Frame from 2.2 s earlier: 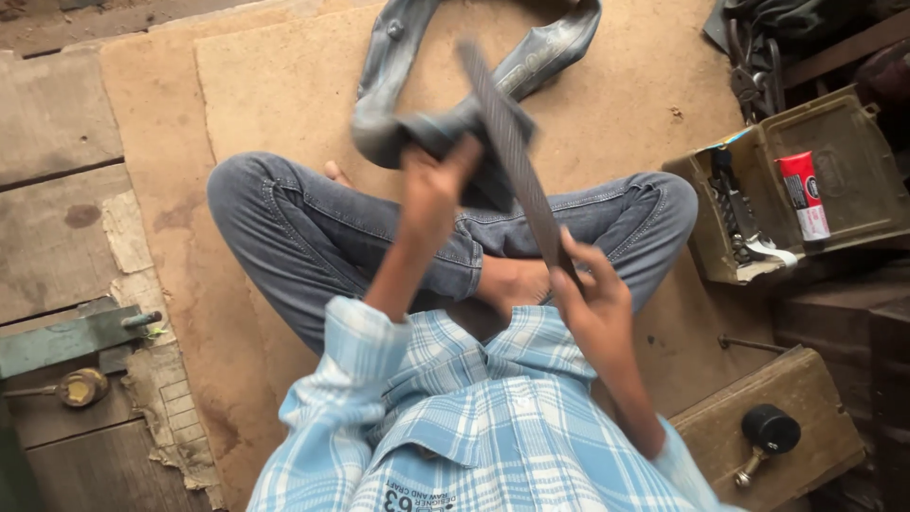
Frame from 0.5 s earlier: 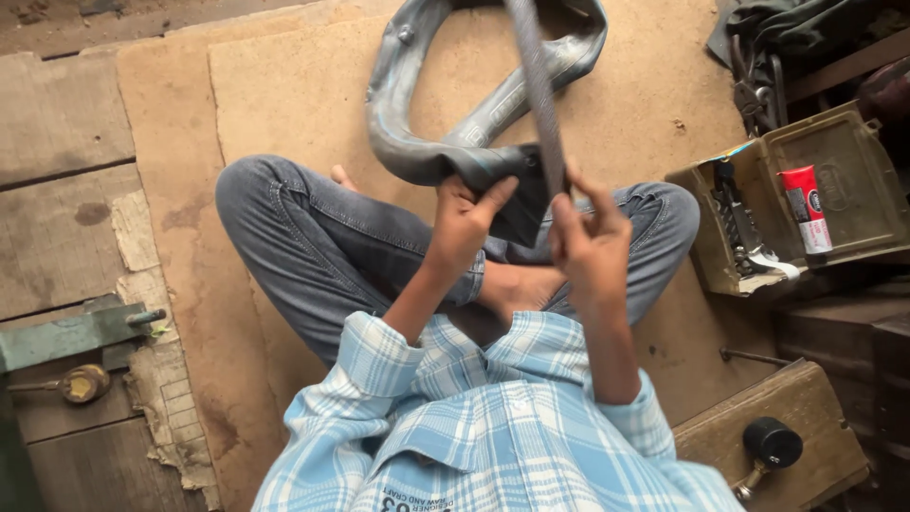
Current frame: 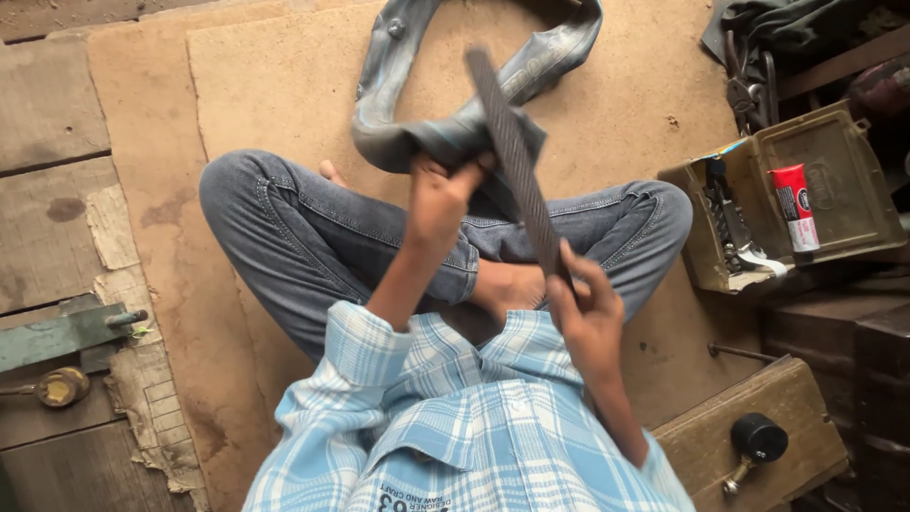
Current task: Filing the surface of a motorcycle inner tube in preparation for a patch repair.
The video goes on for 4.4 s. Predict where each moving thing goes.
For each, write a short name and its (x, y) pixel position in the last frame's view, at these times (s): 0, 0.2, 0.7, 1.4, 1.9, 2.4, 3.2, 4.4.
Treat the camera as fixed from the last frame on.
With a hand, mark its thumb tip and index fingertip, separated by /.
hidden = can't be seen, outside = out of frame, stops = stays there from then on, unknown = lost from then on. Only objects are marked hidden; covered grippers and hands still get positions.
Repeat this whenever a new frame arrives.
grey rubber inner tube: (462, 122) (488, 120) (463, 123) (463, 125) (459, 127) (452, 140) (459, 134) (467, 129)
long metal file: (519, 168) (556, 101) (520, 181) (517, 146) (525, 199) (495, 174) (512, 187) (529, 183)
left hand: (488, 160)/(495, 149) (519, 182)/(518, 163) (493, 158)/(493, 138) (491, 183)/(489, 159) (479, 160)/(485, 156) (473, 193)/(477, 187) (480, 191)/(481, 197) (494, 170)/(497, 159)
right hand: (550, 286)/(561, 250) (560, 211)/(567, 178) (551, 289)/(561, 255) (540, 267)/(542, 237) (554, 312)/(566, 275) (532, 286)/(543, 248) (536, 286)/(547, 257) (549, 286)/(564, 253)

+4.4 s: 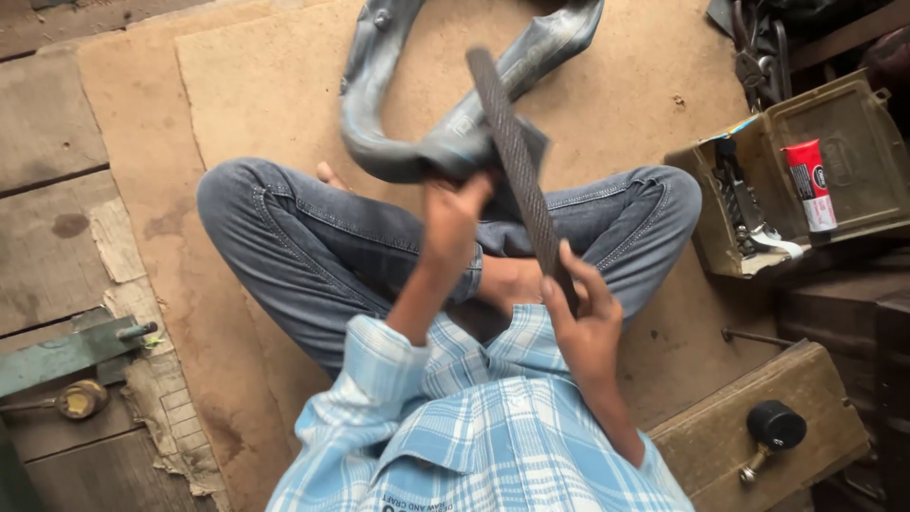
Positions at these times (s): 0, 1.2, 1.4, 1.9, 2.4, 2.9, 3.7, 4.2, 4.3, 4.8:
grey rubber inner tube: (458, 128) (448, 140) (464, 137) (462, 132) (428, 140) (432, 134) (454, 133) (422, 131) (420, 135) (430, 110)
long metal file: (523, 179) (505, 177) (529, 97) (528, 135) (502, 213) (505, 205) (524, 219) (492, 200) (495, 213) (505, 190)
left hand: (488, 168)/(490, 157) (468, 180)/(471, 163) (527, 233)/(527, 206) (519, 209)/(517, 184) (451, 165)/(447, 147) (459, 163)/(462, 148) (492, 200)/(492, 178) (442, 155)/(441, 138) (441, 157)/(438, 141) (448, 134)/(446, 113)
right hand: (547, 283)/(562, 250) (542, 273)/(549, 240) (552, 202)/(561, 171) (552, 248)/(564, 221) (537, 315)/(548, 281) (536, 309)/(545, 273) (547, 308)/(558, 275) (531, 299)/(540, 264) (536, 313)/(544, 283) (538, 298)/(550, 261)

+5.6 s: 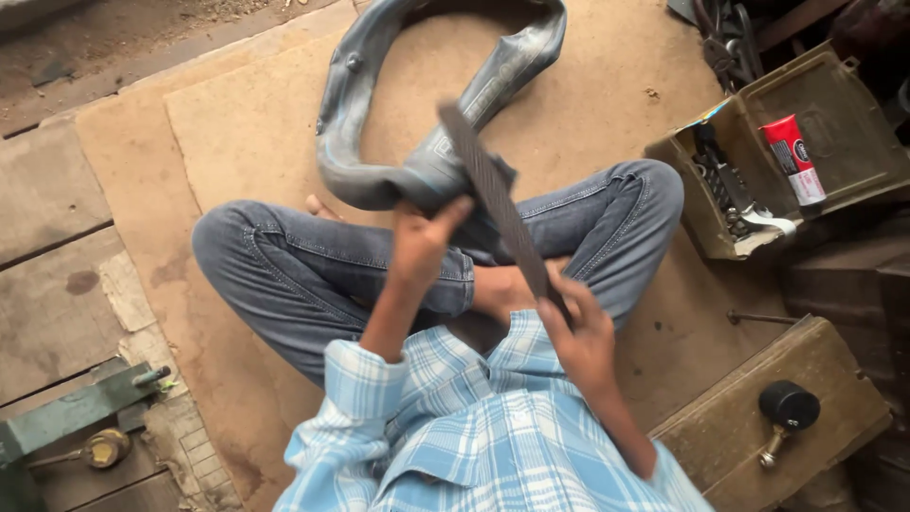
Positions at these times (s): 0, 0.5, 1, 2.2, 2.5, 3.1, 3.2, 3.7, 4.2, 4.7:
grey rubber inner tube: (435, 154) (433, 150) (436, 152) (412, 160) (423, 154) (410, 154) (413, 154) (417, 162) (433, 160) (421, 162)
long metal file: (505, 210) (521, 243) (487, 178) (452, 161) (504, 214) (505, 232) (506, 229) (473, 180) (495, 125) (491, 202)
left hand: (468, 202)/(469, 182) (451, 187)/(446, 165) (456, 179)/(449, 159) (440, 191)/(436, 171) (447, 184)/(445, 163) (436, 182)/(433, 160) (436, 178)/(434, 159) (452, 192)/(451, 173) (483, 218)/(483, 196) (457, 202)/(454, 179)
right hand: (543, 307)/(552, 276) (559, 333)/(566, 302) (529, 270)/(537, 234) (500, 264)/(511, 224) (537, 306)/(549, 267) (542, 320)/(552, 284) (543, 317)/(553, 283) (521, 277)/(527, 243) (519, 239)/(525, 207) (530, 299)/(540, 268)

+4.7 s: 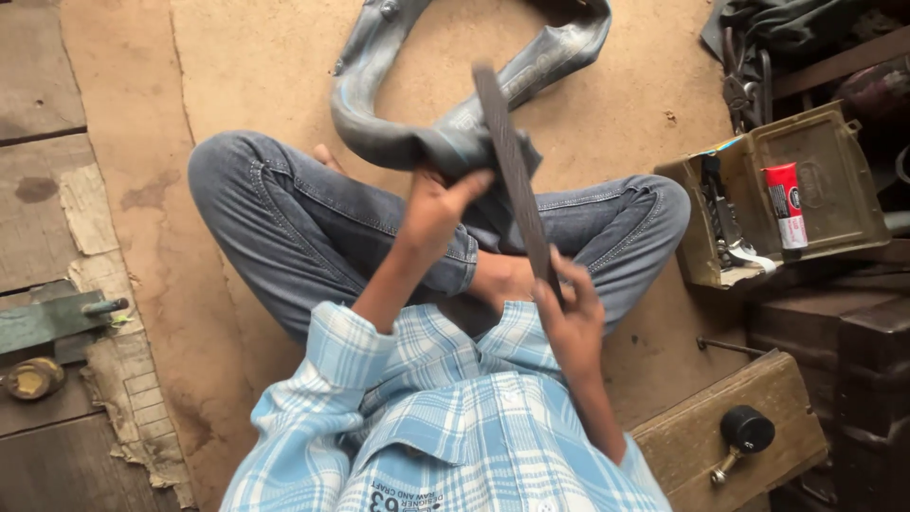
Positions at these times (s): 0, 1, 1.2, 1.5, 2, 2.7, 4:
grey rubber inner tube: (461, 125) (463, 125) (466, 122) (466, 126) (470, 121) (483, 129) (459, 123)
long metal file: (519, 182) (516, 162) (528, 200) (511, 109) (520, 120) (536, 113) (499, 111)
left hand: (489, 175)/(491, 150) (488, 166)/(488, 144) (492, 169)/(492, 143) (501, 195)/(502, 172) (507, 196)/(507, 167) (523, 213)/(524, 190) (487, 185)/(490, 158)
right hand: (540, 288)/(555, 258) (536, 273)/(556, 244) (543, 294)/(562, 265) (526, 217)/(545, 184) (538, 243)/(555, 213) (541, 214)/(561, 175) (509, 213)/(528, 184)

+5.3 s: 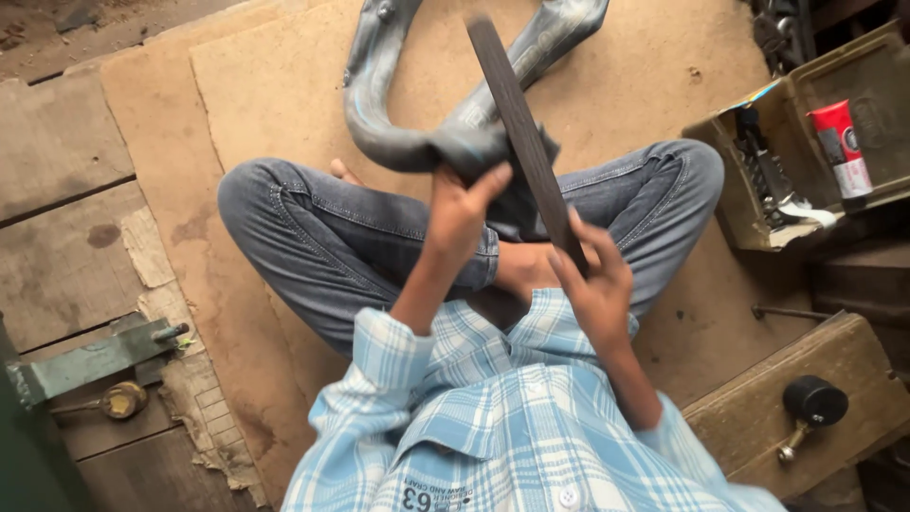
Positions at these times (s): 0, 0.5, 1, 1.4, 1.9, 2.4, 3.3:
grey rubber inner tube: (469, 122) (451, 119) (450, 129) (464, 121) (447, 105) (462, 121) (443, 124)
long metal file: (528, 145) (526, 184) (485, 112) (525, 123) (538, 203) (524, 131) (531, 212)
left hand: (504, 167)/(505, 140) (477, 148)/(478, 127) (494, 184)/(494, 162) (520, 199)/(514, 173) (467, 132)/(467, 110) (495, 175)/(488, 147) (461, 153)/(461, 131)
right hand: (553, 253)/(573, 218) (556, 286)/(577, 256) (516, 218)/(534, 177) (547, 241)/(567, 210) (563, 305)/(583, 269) (551, 250)/(572, 217) (562, 314)/(578, 281)

